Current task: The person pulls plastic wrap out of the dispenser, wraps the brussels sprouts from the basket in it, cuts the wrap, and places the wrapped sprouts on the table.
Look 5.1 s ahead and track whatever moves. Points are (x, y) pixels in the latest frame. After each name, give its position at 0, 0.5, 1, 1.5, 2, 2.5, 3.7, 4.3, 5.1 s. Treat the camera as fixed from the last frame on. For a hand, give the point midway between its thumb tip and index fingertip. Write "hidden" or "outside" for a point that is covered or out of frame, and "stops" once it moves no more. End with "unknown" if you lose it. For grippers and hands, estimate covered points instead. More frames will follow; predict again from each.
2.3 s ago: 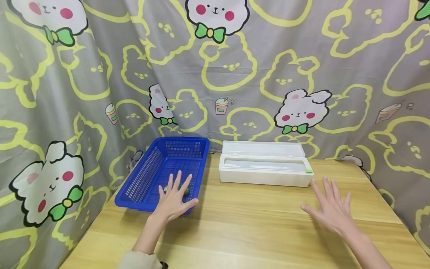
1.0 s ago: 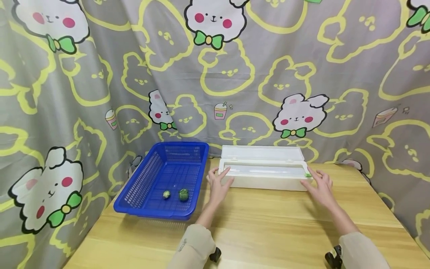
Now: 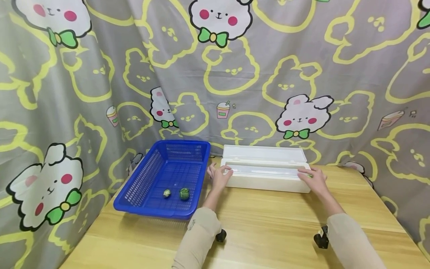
clear plastic wrap sheet: (265, 172) (265, 171) (267, 170) (267, 168) (266, 167) (267, 167) (268, 164) (268, 161) (269, 158)
left hand: (232, 171) (233, 170) (237, 169) (237, 164) (234, 163) (233, 163) (234, 154) (232, 148) (231, 143)
right hand: (302, 172) (303, 173) (303, 167) (301, 165) (302, 165) (305, 164) (307, 156) (311, 152) (314, 144)

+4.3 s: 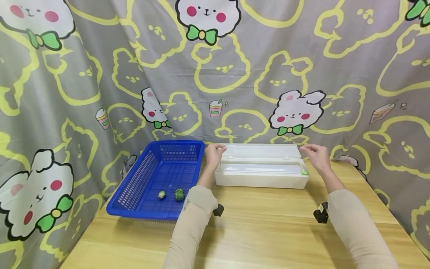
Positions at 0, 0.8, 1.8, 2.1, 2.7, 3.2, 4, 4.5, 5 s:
clear plastic wrap sheet: (262, 158) (263, 155) (262, 150) (262, 148) (263, 145) (264, 143) (265, 152) (267, 173) (266, 191)
left hand: (226, 147) (225, 142) (222, 132) (222, 128) (222, 120) (221, 118) (220, 136) (220, 177) (219, 208)
right hand: (305, 147) (307, 139) (310, 129) (312, 125) (315, 119) (318, 116) (326, 136) (333, 175) (330, 211)

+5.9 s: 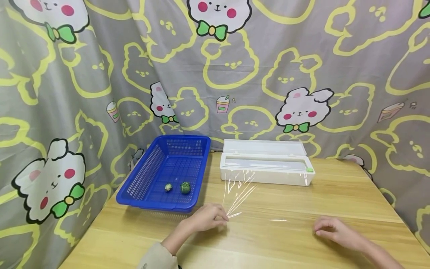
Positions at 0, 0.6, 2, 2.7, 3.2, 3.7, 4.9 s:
left hand: (228, 225) (229, 224) (229, 209) (217, 196) (185, 182) (174, 179) (171, 190)
right hand: (317, 235) (318, 232) (310, 221) stops

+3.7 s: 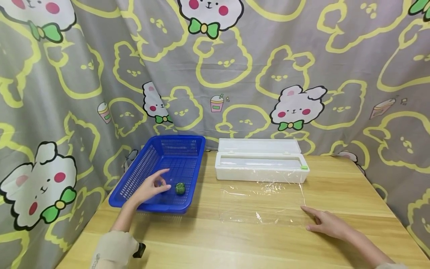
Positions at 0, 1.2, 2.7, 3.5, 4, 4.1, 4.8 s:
small pale green brussels sprout: hidden (163, 188) (191, 165) (219, 172) (243, 184) (247, 187) (260, 201)
left hand: (169, 180) (166, 191) (194, 167) (223, 176) (247, 189) (252, 191) (264, 206)

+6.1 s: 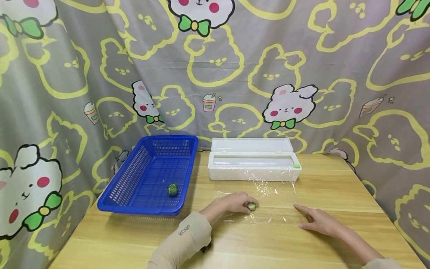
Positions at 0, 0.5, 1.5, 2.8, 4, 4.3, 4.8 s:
left hand: (256, 212) (246, 209) (220, 223) (216, 205) (222, 208) (228, 204) (252, 207)

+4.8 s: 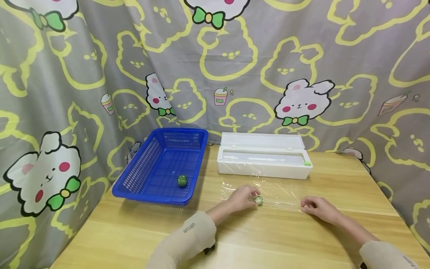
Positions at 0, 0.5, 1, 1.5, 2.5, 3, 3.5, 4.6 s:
small pale green brussels sprout: (259, 200) (258, 201) (258, 201) (258, 200) (258, 196) (258, 195) (256, 194) (255, 190)
left hand: (260, 202) (260, 204) (260, 204) (260, 203) (260, 199) (258, 195) (256, 194) (256, 192)
right hand: (304, 210) (306, 207) (266, 203) (260, 203) (260, 199) (259, 198) (258, 196) (258, 193)

